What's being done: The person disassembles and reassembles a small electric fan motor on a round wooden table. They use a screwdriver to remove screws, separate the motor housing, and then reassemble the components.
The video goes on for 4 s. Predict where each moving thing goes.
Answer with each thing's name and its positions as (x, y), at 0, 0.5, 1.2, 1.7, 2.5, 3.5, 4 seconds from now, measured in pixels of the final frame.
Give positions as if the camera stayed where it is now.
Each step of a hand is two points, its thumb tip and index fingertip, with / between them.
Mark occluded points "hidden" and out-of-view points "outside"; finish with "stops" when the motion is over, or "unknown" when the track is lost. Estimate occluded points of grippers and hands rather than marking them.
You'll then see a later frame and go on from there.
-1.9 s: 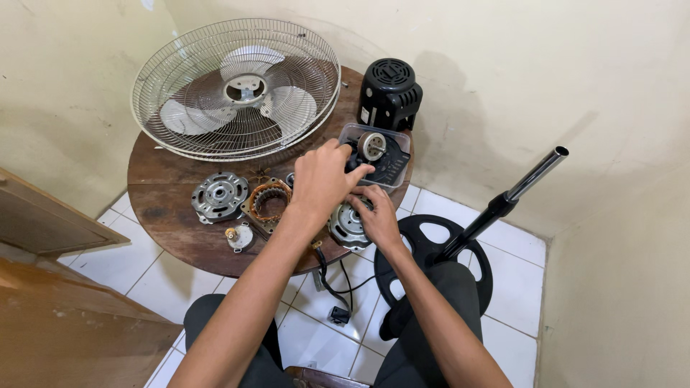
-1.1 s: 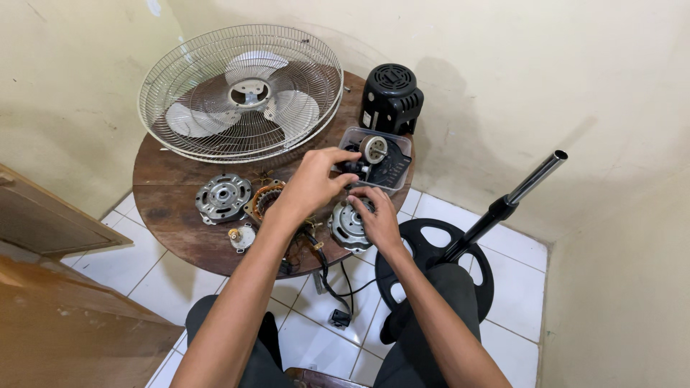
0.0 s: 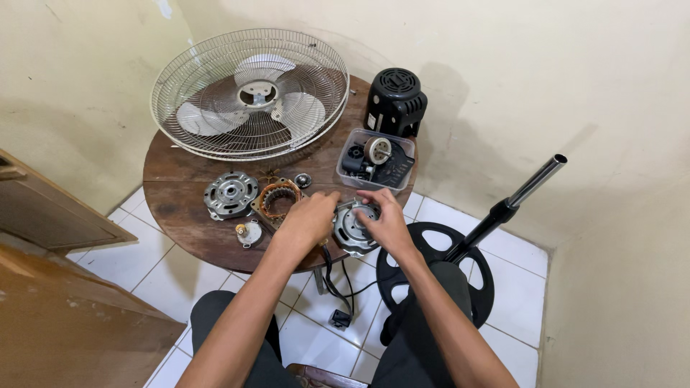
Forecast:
round silver motor end cover: (355, 227) (356, 224) (333, 190) (227, 201) (250, 205) (325, 209) (355, 204)
black-handled screwdriver: (341, 181) (344, 192) (294, 162) (187, 168) (209, 159) (299, 164) (333, 161)
left hand: (324, 218)/(334, 199) (334, 209)/(335, 193) (317, 167)/(299, 155) (199, 171)/(199, 168) (238, 166)/(229, 155) (326, 167)/(317, 165) (364, 172)/(346, 168)
right hand: (354, 213)/(358, 193) (344, 218)/(359, 197) (342, 164)/(339, 150) (236, 173)/(228, 159) (265, 169)/(256, 154) (339, 190)/(336, 165) (382, 163)/(366, 166)

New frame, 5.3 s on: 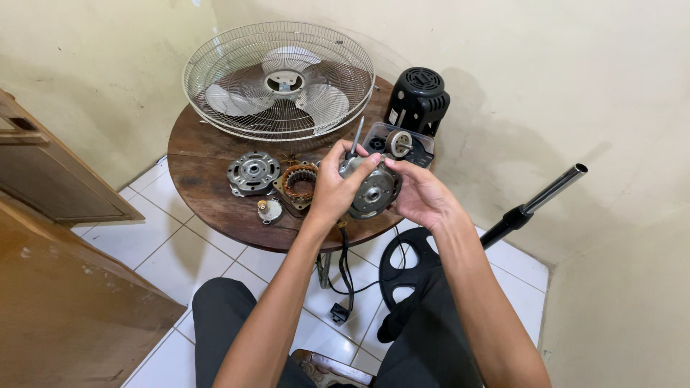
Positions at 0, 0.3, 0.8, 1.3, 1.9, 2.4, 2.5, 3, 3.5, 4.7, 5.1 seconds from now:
black-handled screwdriver: (354, 145) (355, 146) (360, 145) (362, 147) (358, 148) (359, 152) (360, 152) (363, 147) (384, 168) (376, 161) (371, 139)
left hand: (376, 158)/(367, 158) (375, 158)/(367, 158) (373, 168)/(368, 159) (376, 167)/(369, 162) (371, 160)/(369, 164) (371, 162)/(369, 166) (371, 162)/(369, 166) (376, 164)/(368, 163) (395, 195)/(378, 183) (373, 176)/(372, 156) (367, 156)/(368, 137)
right hand: (392, 162)/(378, 159) (392, 163)/(373, 161) (382, 185)/(382, 159) (390, 172)/(382, 161) (390, 168)/(375, 170) (386, 170)/(374, 169) (386, 171)/(374, 169) (391, 173)/(380, 164) (396, 197)/(395, 174) (380, 201)/(385, 187) (393, 168)/(403, 145)

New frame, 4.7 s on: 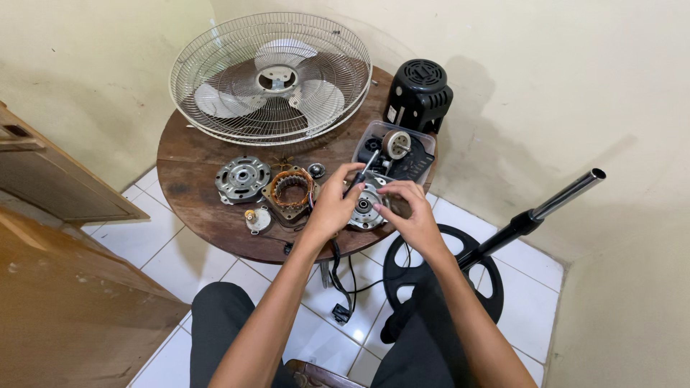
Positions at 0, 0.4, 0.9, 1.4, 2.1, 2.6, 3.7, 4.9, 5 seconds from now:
black-handled screwdriver: (361, 174) (360, 150) hidden hidden hidden (360, 123) stops
cylindrical motor rotor with shaft: (397, 144) (397, 144) (400, 146) (409, 144) (400, 157) (372, 172) (300, 166) (334, 176) (334, 176)
left hand: (366, 182)/(365, 160) (362, 159)/(363, 138) (367, 144)/(371, 131) (370, 146)/(369, 133) (348, 164)/(354, 139) (354, 175)/(360, 154) (325, 173)/(313, 154) (337, 190)/(330, 157) (334, 193)/(330, 158)
right hand: (375, 208)/(380, 193) (390, 171)/(400, 146) (385, 156)/(410, 134) (394, 153)/(415, 133) (409, 159)/(402, 161) (363, 186)/(372, 157) (363, 232)/(352, 196) (332, 182)/(339, 163) (332, 182)/(339, 163)

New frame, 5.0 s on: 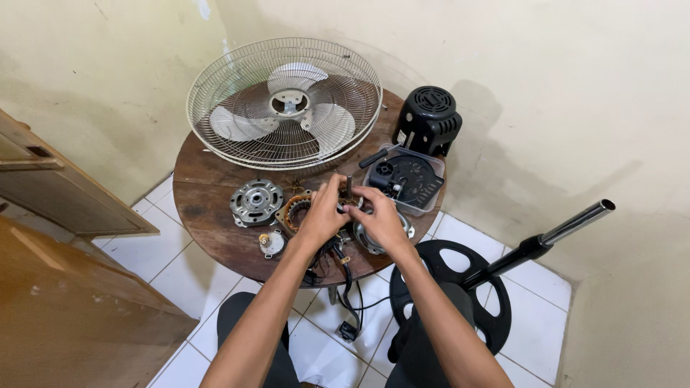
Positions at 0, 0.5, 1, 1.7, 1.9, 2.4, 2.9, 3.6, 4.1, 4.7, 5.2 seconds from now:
small round metal bearing: hidden hidden hidden (330, 159) (338, 158) (349, 180) (352, 184) (350, 193) stops
left hand: (348, 218)/(344, 183) (327, 186)/(332, 174) (325, 193)/(326, 185) (337, 172)/(334, 146) (343, 174)/(345, 144) (359, 195)/(355, 165) (359, 200)/(358, 170) (354, 208)/(351, 186) (354, 208)/(354, 183) (346, 232)/(340, 220) (346, 231)/(342, 221)
right hand: (347, 208)/(353, 189) (349, 207)/(351, 189) (352, 209)/(351, 191) (345, 215)/(351, 191) (346, 215)/(352, 190) (347, 214)/(356, 187) (350, 216)/(359, 191) (349, 216)/(364, 176) (349, 215)/(360, 182) stops

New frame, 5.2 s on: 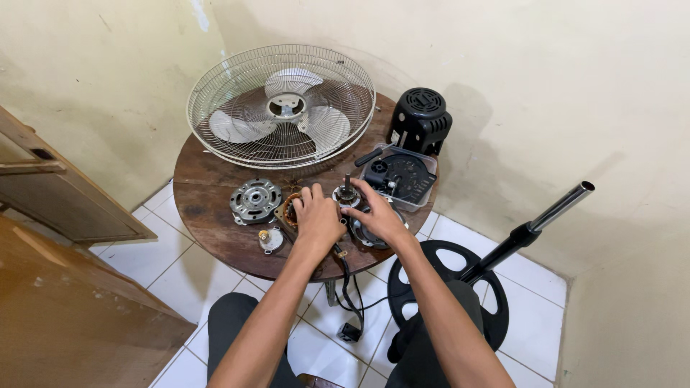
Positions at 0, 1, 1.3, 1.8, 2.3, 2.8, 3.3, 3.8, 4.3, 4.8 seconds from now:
left hand: (339, 228)/(335, 219) (339, 178)/(341, 162) (352, 182)/(347, 165) (354, 183)/(349, 161) (349, 189)/(342, 179) (353, 194)/(341, 183) (353, 197)/(341, 183) (354, 195)/(340, 184) (349, 199)/(345, 181) (349, 198)/(347, 186)

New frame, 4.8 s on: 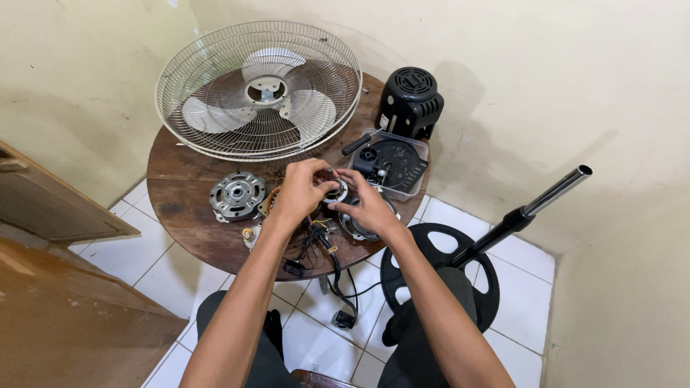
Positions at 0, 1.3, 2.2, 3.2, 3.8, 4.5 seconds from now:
cylindrical motor rotor with shaft: (335, 191) (334, 189) (334, 185) (328, 188) (330, 189) (320, 183)
left hand: (337, 187)/(335, 175) (335, 183)/(329, 169) (337, 207)/(329, 170) (343, 205)/(326, 176) (343, 206)/(327, 176) (335, 198)/(317, 170)
right hand: (329, 208)/(336, 171) (322, 205)/(333, 168) (333, 201)/(340, 161) (328, 182)/(340, 176) (332, 185)/(339, 174) (322, 176)/(332, 169)

